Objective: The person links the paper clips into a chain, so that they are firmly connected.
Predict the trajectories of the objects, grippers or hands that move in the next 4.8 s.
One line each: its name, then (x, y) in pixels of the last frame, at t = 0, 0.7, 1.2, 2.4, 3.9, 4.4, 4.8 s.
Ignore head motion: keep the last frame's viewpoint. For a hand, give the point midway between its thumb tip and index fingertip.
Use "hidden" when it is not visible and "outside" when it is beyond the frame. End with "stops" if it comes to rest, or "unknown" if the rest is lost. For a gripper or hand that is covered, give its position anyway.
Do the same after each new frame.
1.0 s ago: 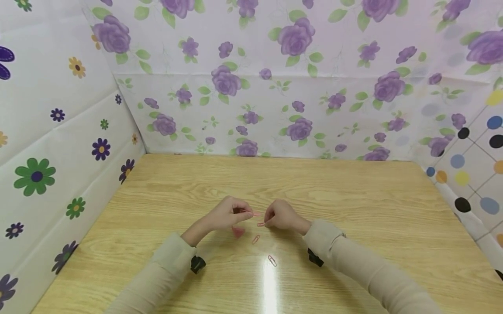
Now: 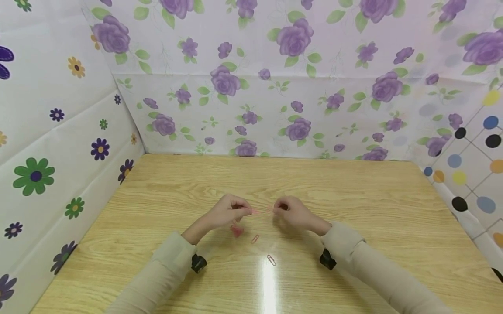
pink paper clip: (273, 210) (269, 202) (270, 206) (268, 211) (261, 205) stops
left hand: (249, 212) (256, 206) (256, 206) (261, 212) (257, 205) stops
right hand: (270, 210) (269, 204) (271, 207) (270, 211) (269, 255) (268, 258) (271, 253)

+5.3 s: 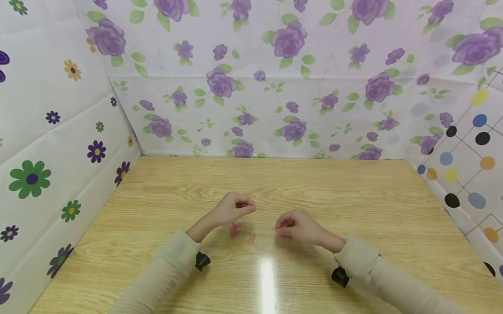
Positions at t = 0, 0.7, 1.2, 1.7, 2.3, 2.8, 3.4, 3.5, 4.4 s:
pink paper clip: (275, 230) (271, 212) (268, 211) (271, 210) (269, 210) (263, 208) (247, 193) stops
pink paper clip: (252, 238) (252, 238) (252, 238) (252, 238) (252, 238) (252, 238) (251, 238) (250, 239) (264, 228)
left hand: (253, 208) (257, 209) (260, 210) (255, 209) (262, 209) (255, 205) (241, 192) (241, 192) (244, 195)
right hand: (273, 230) (273, 213) (270, 212) (273, 212) (270, 209) (266, 212) (249, 236) (247, 237) (261, 226)

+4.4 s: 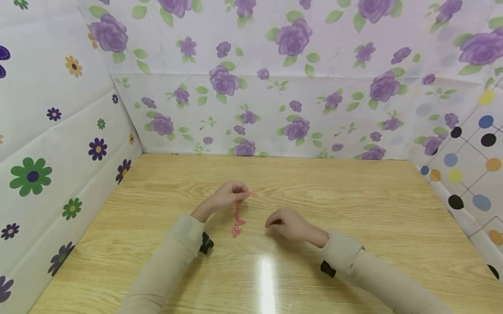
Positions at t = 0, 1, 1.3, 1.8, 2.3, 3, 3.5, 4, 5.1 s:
pink paper clip chain: (237, 219) (243, 224) (246, 224) (246, 224) (245, 225) (246, 224) (235, 217) stops
pink paper clip: (266, 229) (279, 209) (275, 204) (275, 202) (278, 201) (271, 197) hidden hidden hidden
left hand: (246, 195) (261, 205) (264, 203) (265, 202) (265, 202) (266, 199) (238, 186) (222, 185) (219, 182)
right hand: (264, 226) (279, 207) (277, 203) (276, 201) (279, 200) (277, 201) (275, 210) (250, 226) (255, 231)

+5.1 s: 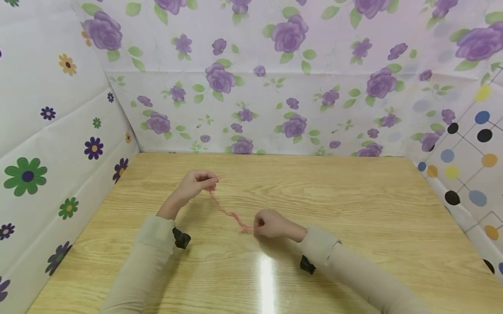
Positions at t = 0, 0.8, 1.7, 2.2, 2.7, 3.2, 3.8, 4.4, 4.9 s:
pink paper clip chain: (232, 215) (249, 217) (255, 217) (268, 219) (269, 221) (275, 228) (274, 220) (273, 233) (271, 230)
left hand: (216, 180) (233, 184) (233, 184) (240, 189) (251, 197) stops
right hand: (253, 229) (276, 215) (290, 223) (297, 205) (298, 194) (293, 202) (287, 209) (285, 215) (287, 210)

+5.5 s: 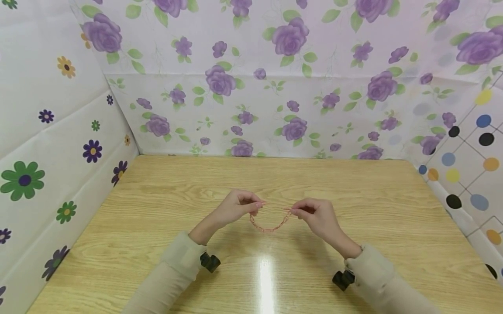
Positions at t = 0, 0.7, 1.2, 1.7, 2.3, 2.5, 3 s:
pink paper clip chain: (270, 230) (270, 229) (270, 229) (275, 228) (280, 225) stops
left hand: (258, 206) (267, 207) (266, 208) (266, 207) (264, 208) (265, 211) (267, 213)

